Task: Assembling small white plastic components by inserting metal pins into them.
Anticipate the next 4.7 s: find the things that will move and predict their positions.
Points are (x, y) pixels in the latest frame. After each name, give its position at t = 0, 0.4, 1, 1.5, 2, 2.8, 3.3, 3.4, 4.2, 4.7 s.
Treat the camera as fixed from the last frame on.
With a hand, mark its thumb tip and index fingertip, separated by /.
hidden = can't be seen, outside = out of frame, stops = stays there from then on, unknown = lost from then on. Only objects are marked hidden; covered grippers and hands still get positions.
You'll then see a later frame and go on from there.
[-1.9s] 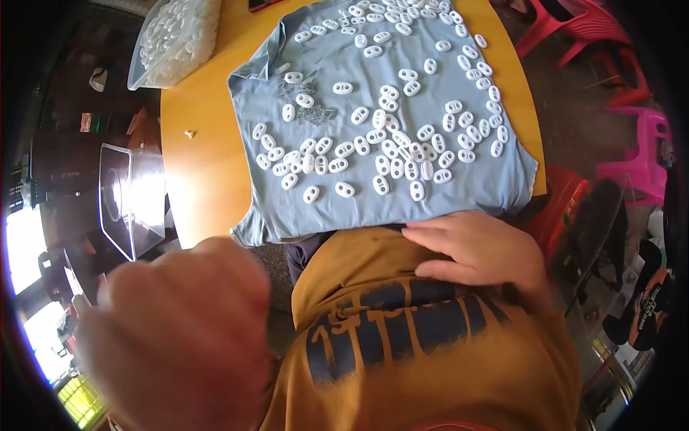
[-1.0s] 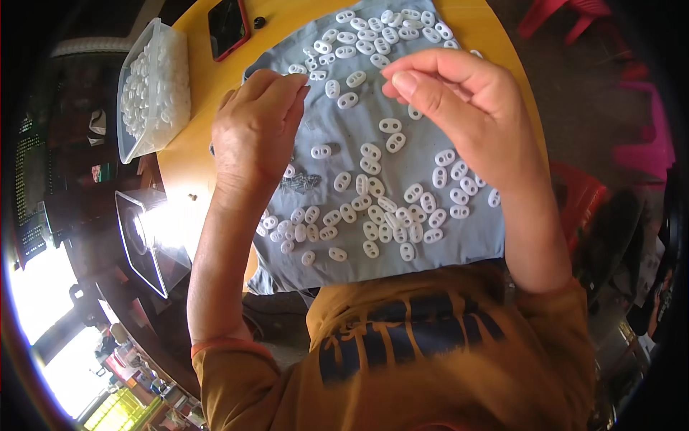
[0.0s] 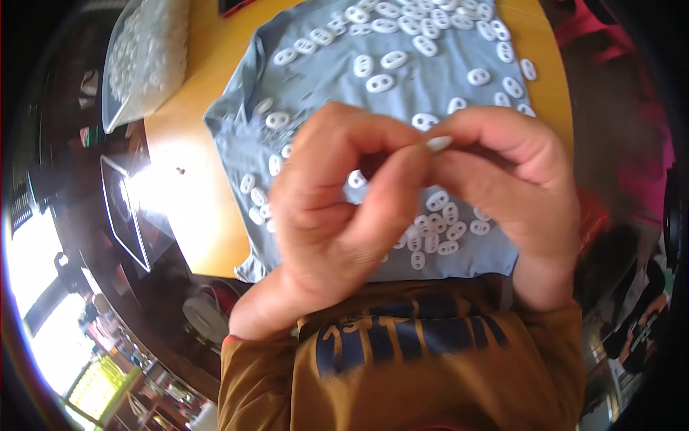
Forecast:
small white plastic cord-lock insert: (438, 143) (447, 144) (453, 134) (439, 140) (435, 142) (429, 156) (421, 168) (417, 168) (410, 162) (404, 161)
small metal spring: hidden hidden hidden hidden hidden (383, 163) (409, 174) (409, 177) (403, 172) (398, 170)
left hand: (406, 149)/(404, 151) (422, 173)/(416, 162) (261, 152)/(259, 139) (261, 150)/(259, 144) (260, 146)/(258, 141) (385, 176)/(372, 152) (398, 182)/(386, 138) (399, 185)/(384, 134) unknown
right hand: (438, 173)/(420, 148) (451, 157)/(433, 135) (467, 137)/(452, 125) (455, 141)/(443, 126) (453, 145)/(441, 129) (443, 158)/(433, 138) (441, 171)/(429, 150) (438, 174)/(426, 151) (429, 170)/(419, 149) (424, 171)/(415, 152)

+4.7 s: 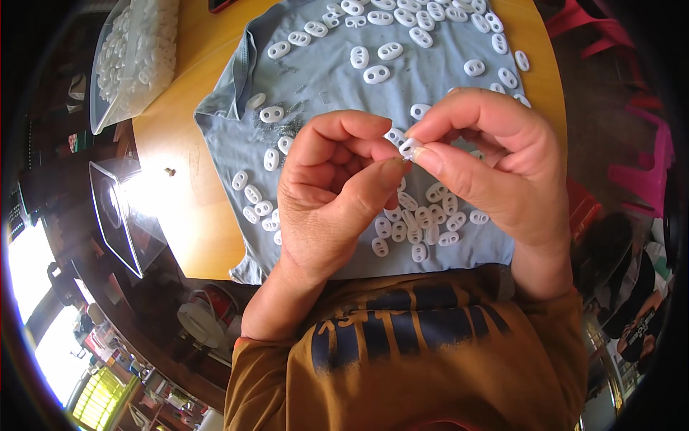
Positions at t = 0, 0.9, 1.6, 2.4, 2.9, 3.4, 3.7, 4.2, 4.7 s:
small white plastic cord-lock insert: (410, 149) (403, 150) (417, 146) (404, 142) (414, 135) (438, 106) (429, 110) (417, 133) (414, 138)
small metal spring: (404, 158) (399, 161) (407, 164) (402, 155) (398, 149) (376, 143) (394, 149) (410, 132) (418, 136)
left hand: (397, 169)/(377, 122) (398, 177)/(373, 139) (406, 184)/(380, 133) (399, 173)/(374, 135) (386, 164)/(374, 124) (374, 153)/(358, 113) (389, 164)/(362, 104) (409, 150)/(373, 90) (385, 119)/(398, 105)
right hand: (431, 159)/(422, 140) (431, 160)/(421, 145) (437, 157)/(432, 142) (428, 153)/(418, 137) (438, 138)/(420, 120) (458, 115)/(438, 87) (445, 118)/(430, 93) (440, 140)/(420, 127) (442, 137)/(425, 132)

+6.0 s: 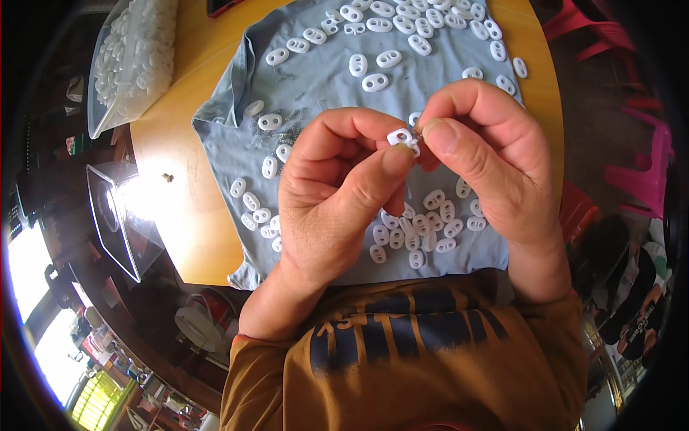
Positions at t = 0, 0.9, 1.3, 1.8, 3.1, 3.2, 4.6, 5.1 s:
small white plastic cord-lock insert: hidden (403, 144) (399, 139) (400, 142) (337, 135) (341, 133) (401, 140) (341, 129)
small metal spring: (418, 135) (412, 140) (409, 137) hidden (343, 125) (345, 123) (413, 131) (344, 115)
white oval two-hole plastic shell: (520, 67) (520, 67) (520, 67) (520, 67) (520, 67) (520, 67) (417, 99) (474, 221)
right hand: (440, 131)/(424, 124) (427, 143)/(418, 136) (431, 139)/(414, 132) (424, 137)/(415, 137) (542, 55)/(544, 47) (539, 58)/(541, 51) (444, 95)/(416, 81) (506, 158)/(464, 149)

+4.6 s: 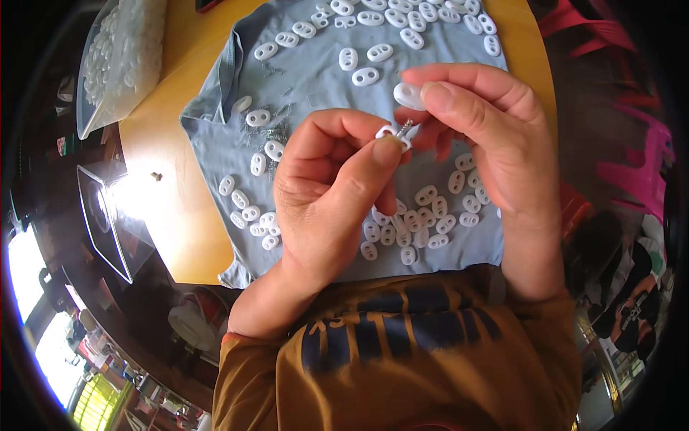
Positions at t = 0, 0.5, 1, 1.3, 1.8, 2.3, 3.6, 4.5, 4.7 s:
small white plastic cord-lock insert: (393, 138) (330, 127) (301, 130) (317, 139) (320, 140) (329, 138) (390, 149) (394, 150) (397, 150)
small metal spring: (405, 128) (334, 112) (322, 120) (315, 125) (319, 127) (329, 126) (406, 140) stops
white oval two-hole plastic shell: (410, 96) (466, 226) hidden hidden hidden (488, 240) (420, 126) (418, 131) (415, 134)
left hand: (386, 146)/(379, 134) (318, 134)/(311, 125) (295, 130)/(295, 120) (306, 139)/(304, 125) (311, 138)/(310, 128) (323, 137)/(320, 134) (382, 146)/(373, 142) (390, 153)/(381, 143) (392, 154)/(386, 143)
right hand: (438, 91)/(409, 77) (501, 158)/(459, 148) (563, 249)/(541, 243) (547, 271)/(522, 282) (559, 305)/(535, 336) (509, 211)/(469, 219) (451, 126)/(414, 101) (443, 130)/(407, 110) (439, 134)/(406, 114)

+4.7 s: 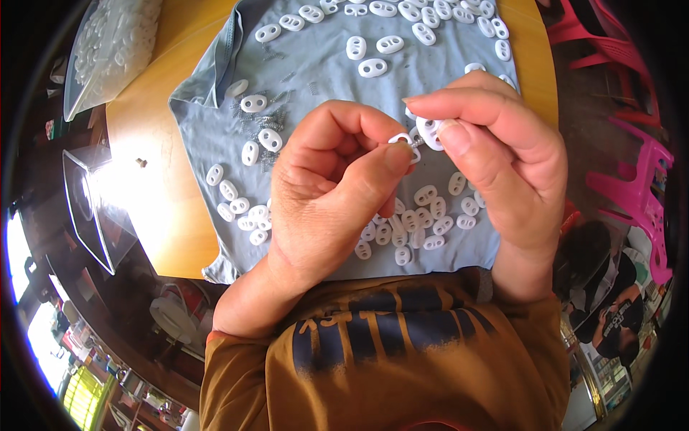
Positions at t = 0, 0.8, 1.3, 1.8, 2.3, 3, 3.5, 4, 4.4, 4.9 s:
small white plastic cord-lock insert: (405, 147) (410, 133) (422, 149) (420, 151) (421, 157) (419, 167) (422, 166) (377, 133) hidden hidden
white oval two-hole plastic shell: (431, 131) (421, 120) (428, 129) (424, 136) (424, 141) (421, 153) (425, 154) (377, 124) hidden hidden
left hand: (399, 150)/(393, 138) (402, 150)/(397, 89) (404, 171)/(408, 99) (406, 182)/(404, 118) (400, 183)/(390, 119) (404, 194)/(395, 130) (408, 197)/(399, 119) (369, 156)/(366, 104) unknown
right hand: (453, 134)/(420, 109) (440, 153)/(418, 97) (439, 180)/(413, 102) (441, 186)/(410, 120) (440, 193)/(395, 112) (427, 175)/(398, 125) (441, 174)/(418, 116) (447, 137)/(436, 78) (519, 77)/(491, 37) (555, 60)/(527, 26)

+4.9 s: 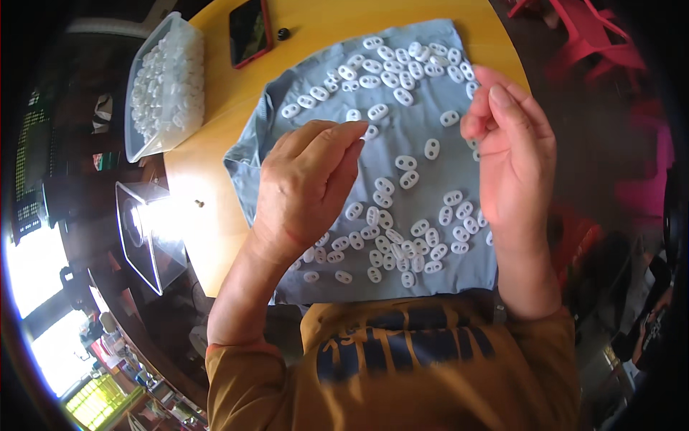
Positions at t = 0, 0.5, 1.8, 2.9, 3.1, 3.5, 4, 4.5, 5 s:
light blue cloth: (371, 172) (371, 172) (371, 172) (371, 178) (372, 177) (379, 180) (387, 175) stops
left hand: (350, 148)/(359, 130) (483, 358)/(509, 349) (449, 193)/(454, 145) (246, 161)/(242, 140) (234, 153)/(231, 133) (201, 130)/(203, 124) (343, 237)/(351, 195) (406, 274)/(426, 242) (424, 257)/(436, 220)
right hand: (501, 96)/(474, 73) (514, 98)/(486, 71) (570, 90)/(556, 62) (534, 77)/(514, 51) (527, 75)/(513, 55) (525, 77)/(511, 58) (543, 72)/(526, 58) (545, 67)/(529, 55) (548, 76)/(533, 63)

